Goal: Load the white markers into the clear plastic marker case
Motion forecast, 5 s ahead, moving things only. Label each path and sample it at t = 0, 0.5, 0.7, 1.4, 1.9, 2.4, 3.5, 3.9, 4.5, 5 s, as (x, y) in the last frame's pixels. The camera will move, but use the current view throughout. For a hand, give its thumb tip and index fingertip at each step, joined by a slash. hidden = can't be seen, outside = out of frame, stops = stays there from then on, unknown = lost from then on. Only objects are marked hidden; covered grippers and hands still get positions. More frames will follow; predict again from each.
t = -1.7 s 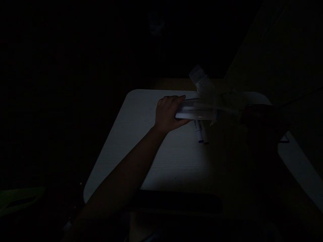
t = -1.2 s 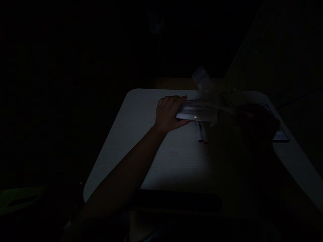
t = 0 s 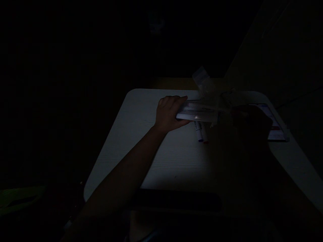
white marker: (216, 108) (214, 109) (213, 109) (214, 108) (213, 110) (212, 109) (207, 109) (205, 110) (202, 110) (199, 110)
right hand: (234, 111)/(231, 109) (231, 114)/(228, 111) (229, 115)/(226, 112) (230, 114)/(229, 109) (233, 113)/(231, 107) (238, 110)/(239, 102) unknown

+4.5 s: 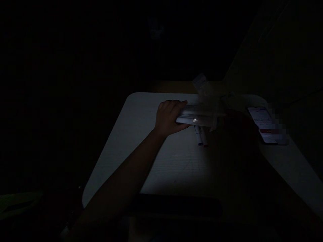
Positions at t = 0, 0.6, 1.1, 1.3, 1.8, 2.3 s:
right hand: (226, 117)/(223, 111) (223, 118)/(218, 112) (223, 119)/(216, 111) (223, 120)/(215, 111) (222, 121)/(215, 110) (220, 123)/(221, 114)

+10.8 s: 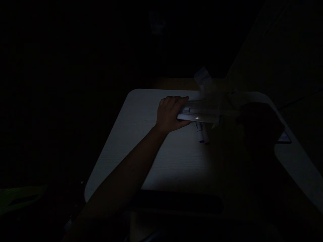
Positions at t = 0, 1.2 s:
right hand: (243, 113)/(240, 108) (236, 115)/(237, 110)

